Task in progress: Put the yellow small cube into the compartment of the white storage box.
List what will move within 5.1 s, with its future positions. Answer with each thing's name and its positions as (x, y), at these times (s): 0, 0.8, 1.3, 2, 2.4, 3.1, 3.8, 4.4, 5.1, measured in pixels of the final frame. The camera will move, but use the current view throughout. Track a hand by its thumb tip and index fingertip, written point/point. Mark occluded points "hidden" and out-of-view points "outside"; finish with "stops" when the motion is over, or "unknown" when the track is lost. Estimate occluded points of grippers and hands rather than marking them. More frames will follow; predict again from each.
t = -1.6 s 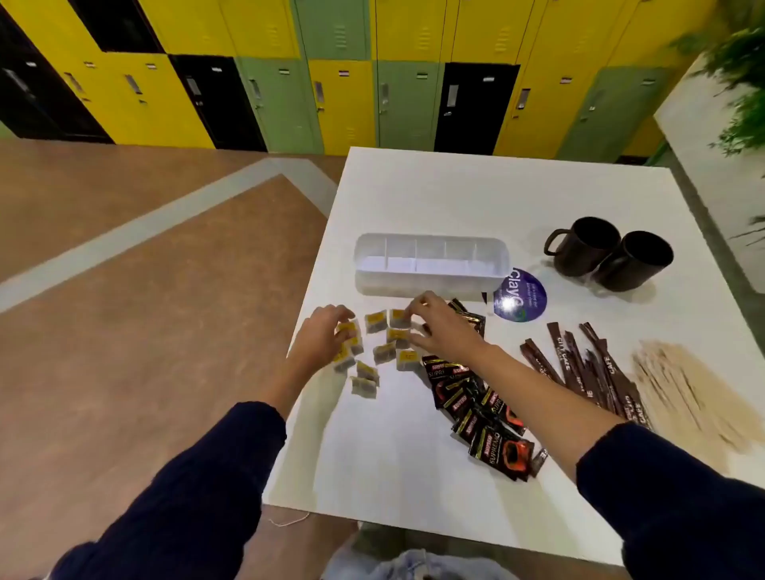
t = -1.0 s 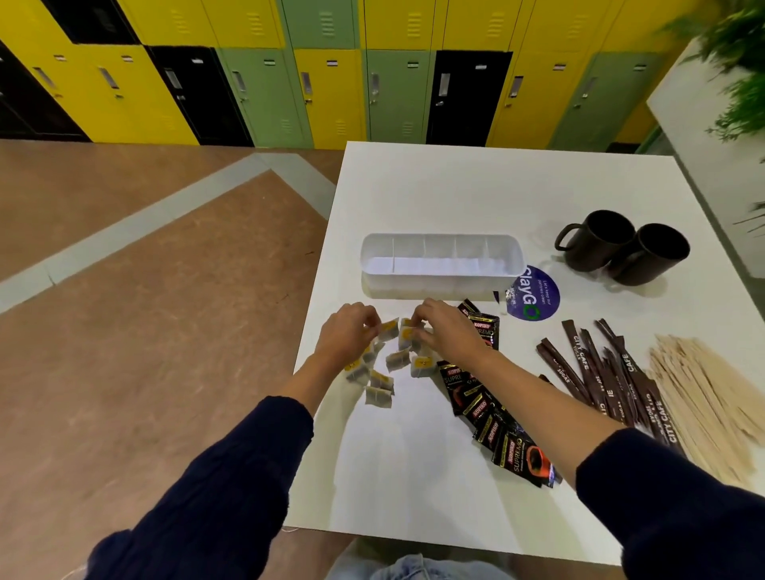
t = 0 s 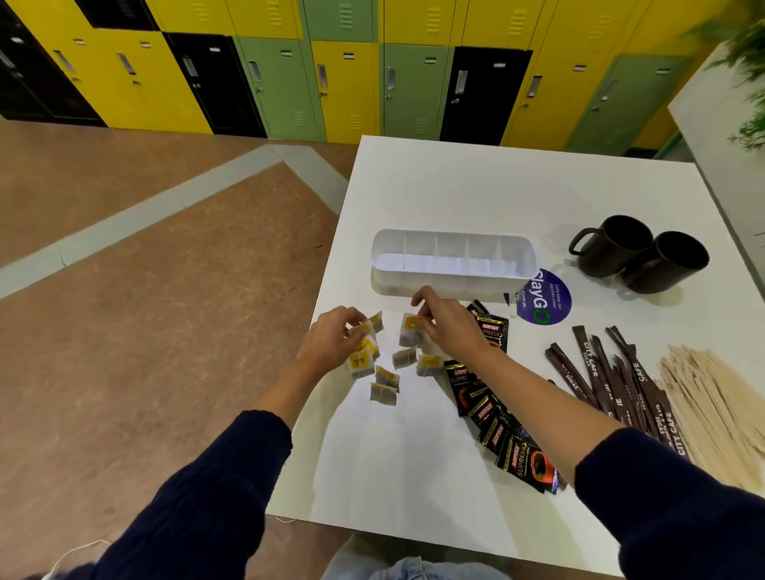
pair of yellow-tagged tea bags: (368, 326) (386, 236) (396, 238) (392, 253) stops
pair of yellow-tagged tea bags: (410, 328) (424, 234) (420, 244) stops
pair of yellow-tagged tea bags: (362, 359) (362, 359) (362, 359) (362, 359) (362, 359) (362, 359) (364, 356) (370, 349) (384, 242)
pair of yellow-tagged tea bags: (417, 361) (417, 361) (417, 361) (417, 361) (417, 361) (417, 361) (417, 367) (408, 355) (416, 241)
left hand: (364, 325)/(363, 321) (382, 231)/(375, 234) (393, 231)/(398, 226) (374, 253)/(377, 246) (388, 247)/(389, 224) (397, 287)/(391, 288) (355, 348)/(367, 336) (371, 332)/(368, 333) (377, 224)/(379, 229)
right hand: (420, 319)/(417, 304) (435, 225)/(430, 223) (431, 237)/(424, 234) (428, 243)/(422, 236) (426, 246)/(424, 234) (414, 288)/(419, 291) (425, 366)/(424, 362) (408, 346)/(407, 341) (424, 229)/(419, 225)

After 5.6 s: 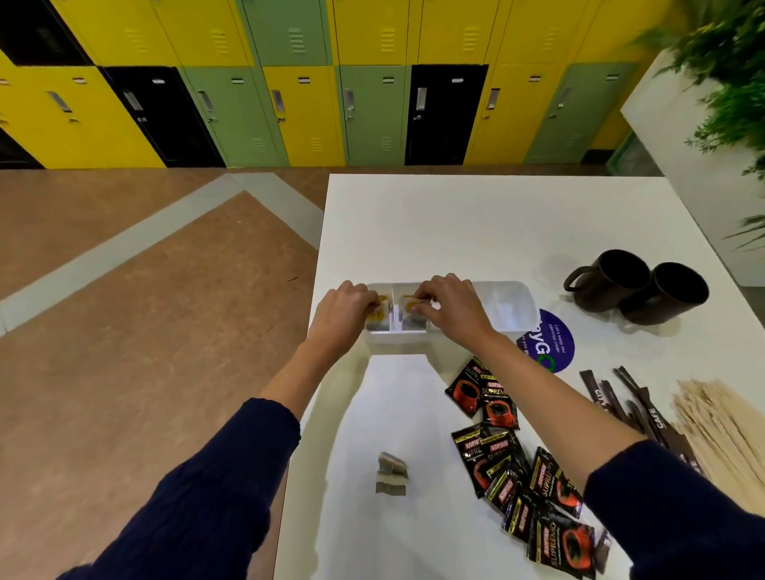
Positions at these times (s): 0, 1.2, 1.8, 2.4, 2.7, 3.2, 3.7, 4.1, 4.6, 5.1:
yellow-tagged tea bag: (391, 484) (391, 484) (391, 484) (391, 484) (391, 484) (387, 464) (379, 361) (380, 312) stops
yellow-tagged tea bag: (392, 465) (392, 465) (392, 465) (392, 465) (392, 464) (395, 442) (426, 340) (417, 302) (412, 311) (410, 321)
left hand: (371, 298)/(375, 301) (380, 308)/(377, 303) (372, 313)/(373, 305) (388, 473)/(377, 467) (390, 499)/(373, 465) (383, 465)/(377, 458) (376, 361)/(379, 353) (372, 302)/(369, 304) (372, 304)/(374, 298) (370, 306)/(372, 298)
right hand: (412, 301)/(417, 300) (410, 308)/(414, 311) (420, 307)/(423, 311) (404, 440)/(413, 444) (396, 476)/(402, 459) (402, 443)/(396, 440) (431, 337)/(429, 333) (427, 295)/(426, 297) (418, 304)/(416, 302) (414, 314)/(418, 315)

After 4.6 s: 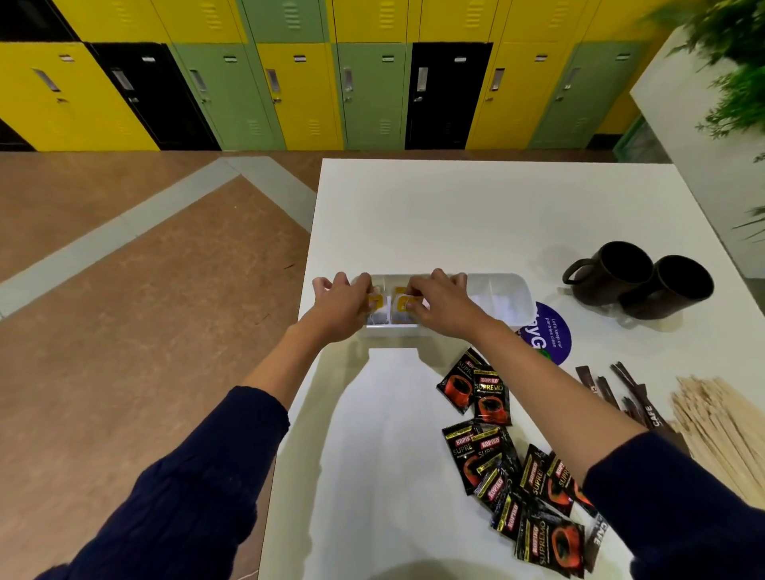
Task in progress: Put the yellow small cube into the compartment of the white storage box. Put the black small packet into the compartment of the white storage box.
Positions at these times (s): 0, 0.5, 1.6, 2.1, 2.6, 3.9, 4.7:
left hand: (363, 296)/(365, 290) (360, 299)/(362, 290) (367, 306)/(367, 304) (366, 311)/(366, 305) (367, 299)/(368, 294) (378, 308)/(383, 299) (454, 408)/(442, 376)
right hand: (410, 297)/(408, 295) (406, 307)/(410, 308) (405, 308)/(407, 309) (404, 297)/(411, 301) (396, 311)/(403, 307) (430, 298)/(436, 307) (507, 405)/(514, 383)

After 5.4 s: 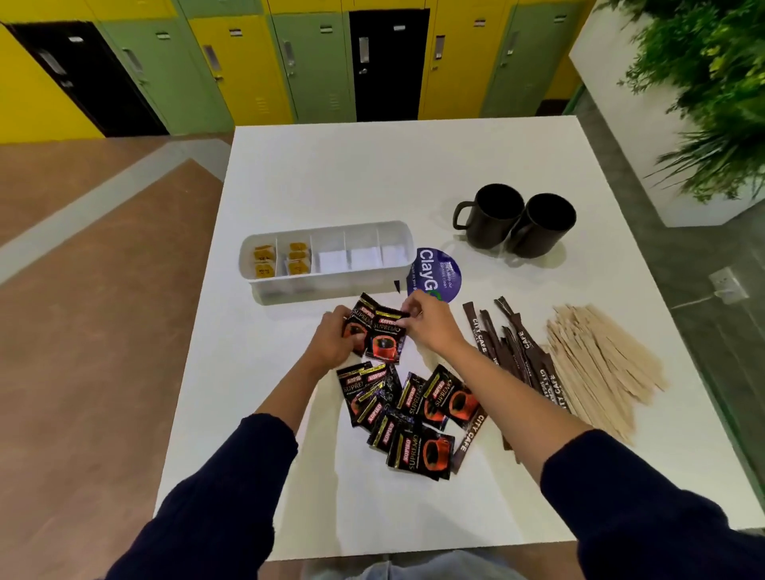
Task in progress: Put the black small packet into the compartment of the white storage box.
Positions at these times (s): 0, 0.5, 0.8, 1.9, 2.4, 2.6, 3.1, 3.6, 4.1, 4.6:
bunch of black coffee packets: (374, 329) (350, 322) (333, 328) (311, 334) (312, 335) (313, 337) (330, 328) (333, 306) (332, 229) (326, 246)
left hand: (360, 335)/(353, 320) (348, 328)/(346, 316) (325, 331)/(329, 321) (306, 331)/(310, 320) (310, 335)/(314, 324) (310, 340)/(314, 325) (328, 323)/(332, 316) (332, 309)/(336, 291) (315, 273)/(300, 255) (306, 278)/(301, 274)
right hand: (399, 324)/(404, 313) (381, 320)/(390, 312) (382, 367)/(381, 362) (348, 369)/(345, 355) (354, 375)/(349, 354) (349, 364)/(348, 350) (333, 311)/(338, 305) (329, 293)/(334, 283) (338, 221)/(340, 215) (332, 234)/(330, 226)

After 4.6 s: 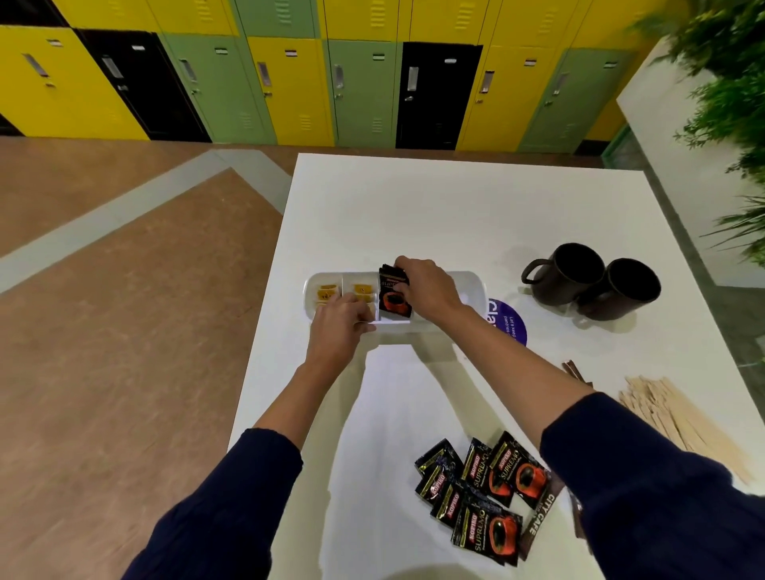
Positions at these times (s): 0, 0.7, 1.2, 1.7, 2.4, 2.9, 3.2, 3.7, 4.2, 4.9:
bunch of black coffee packets: (396, 292) (395, 293) (394, 290) (394, 288) (390, 275) stops
bunch of black coffee packets: (480, 470) (480, 470) (480, 470) (480, 470) (480, 470) (469, 466) (452, 438) (440, 430) (428, 413) (446, 413)
left hand: (373, 324)/(367, 319) (375, 325)/(368, 323) (374, 325)/(368, 323) (370, 322)/(369, 316) (427, 452)/(412, 444) (435, 463)/(428, 447) (434, 416)/(423, 422) (450, 434)/(433, 404) (431, 415)/(431, 388) (432, 401)/(440, 387)
right hand: (403, 281)/(400, 271) (409, 280)/(397, 273) (394, 305)/(394, 261) (391, 306)/(393, 249) (465, 420)/(463, 413) (476, 460)/(477, 448) (467, 430)/(472, 416) (449, 417)/(465, 400) (508, 467)/(495, 439) (456, 403)/(463, 378)

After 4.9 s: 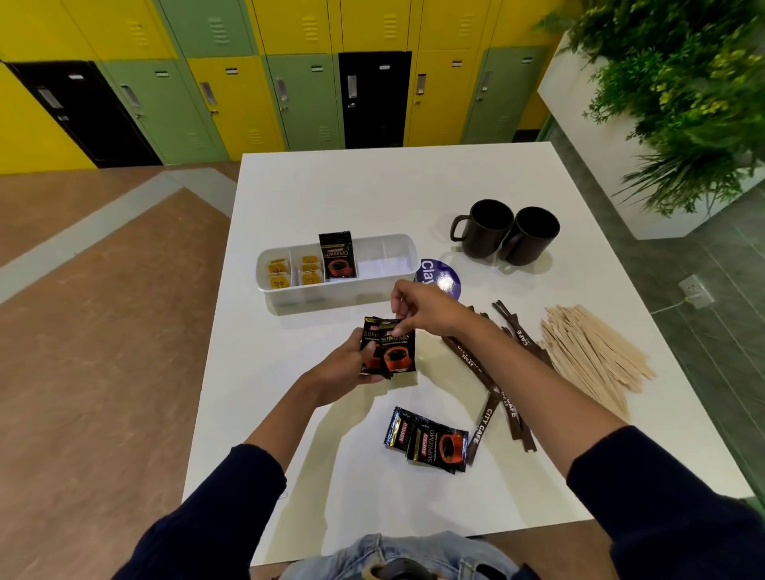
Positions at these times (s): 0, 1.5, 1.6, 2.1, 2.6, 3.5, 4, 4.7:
bunch of black coffee packets: (387, 347) (343, 253) (344, 255) (340, 267) stops
left hand: (375, 340)/(383, 331) (315, 280)/(309, 282) (316, 280)/(311, 283) (317, 280)/(313, 284) (317, 279)/(313, 283) (317, 281)/(314, 287) (316, 280)/(314, 285) (388, 387)/(376, 393)
right hand: (394, 337)/(397, 313) (342, 246)/(349, 238) (345, 252)/(351, 242) (344, 251)/(335, 242) (339, 264)/(336, 246) (333, 252)/(345, 243) (335, 246)/(356, 232) (418, 374)/(419, 368)

